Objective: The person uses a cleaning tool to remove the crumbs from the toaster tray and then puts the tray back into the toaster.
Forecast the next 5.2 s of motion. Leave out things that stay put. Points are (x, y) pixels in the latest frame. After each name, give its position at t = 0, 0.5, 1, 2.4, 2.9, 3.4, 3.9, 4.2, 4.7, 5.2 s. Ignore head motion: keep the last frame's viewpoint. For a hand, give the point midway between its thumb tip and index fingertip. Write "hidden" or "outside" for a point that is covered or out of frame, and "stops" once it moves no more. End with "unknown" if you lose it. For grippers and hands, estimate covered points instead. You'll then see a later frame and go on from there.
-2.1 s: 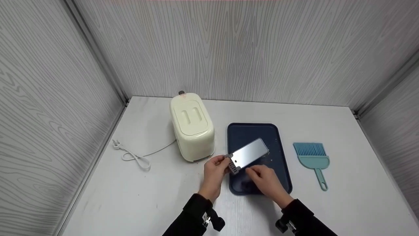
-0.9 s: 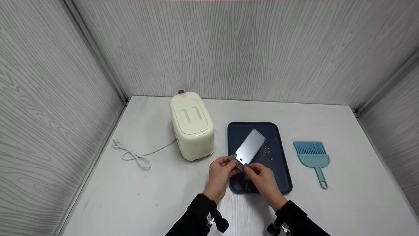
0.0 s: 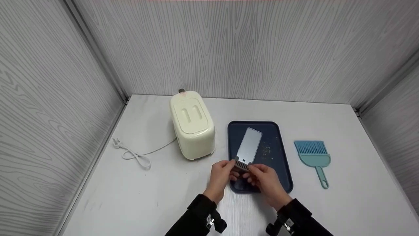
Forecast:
metal toaster crumb tray: (248, 148) (247, 150) (246, 149) (251, 148) (244, 152) (232, 161) (227, 166) (221, 168) (216, 169) (214, 170)
left hand: (235, 160) (239, 164) (243, 167) (224, 146) (205, 128) (203, 128) (204, 125) stops
right hand: (246, 163) (249, 162) (251, 162) (259, 158) (254, 162) (245, 169) (240, 174) (233, 177) (227, 179) (224, 180)

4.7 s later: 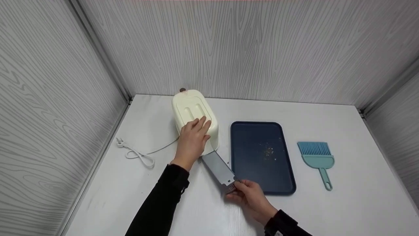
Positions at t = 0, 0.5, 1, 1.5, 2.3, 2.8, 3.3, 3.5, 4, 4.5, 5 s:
metal toaster crumb tray: (219, 170) (217, 170) (214, 169) (212, 167) (211, 165) (210, 163) (209, 162) (210, 161) stops
right hand: (230, 180) (226, 180) (222, 178) (218, 175) (214, 169) (212, 166) (210, 164) (209, 162) (208, 159) stops

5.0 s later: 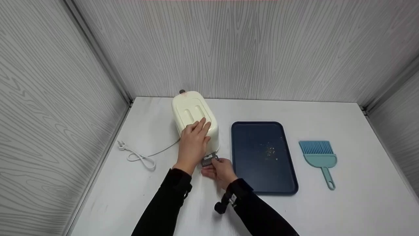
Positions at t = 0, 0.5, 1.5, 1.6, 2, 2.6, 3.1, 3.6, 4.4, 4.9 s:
right hand: (207, 157) (207, 156) (206, 154) (206, 153) (212, 153) (219, 144) (213, 147) (210, 148) stops

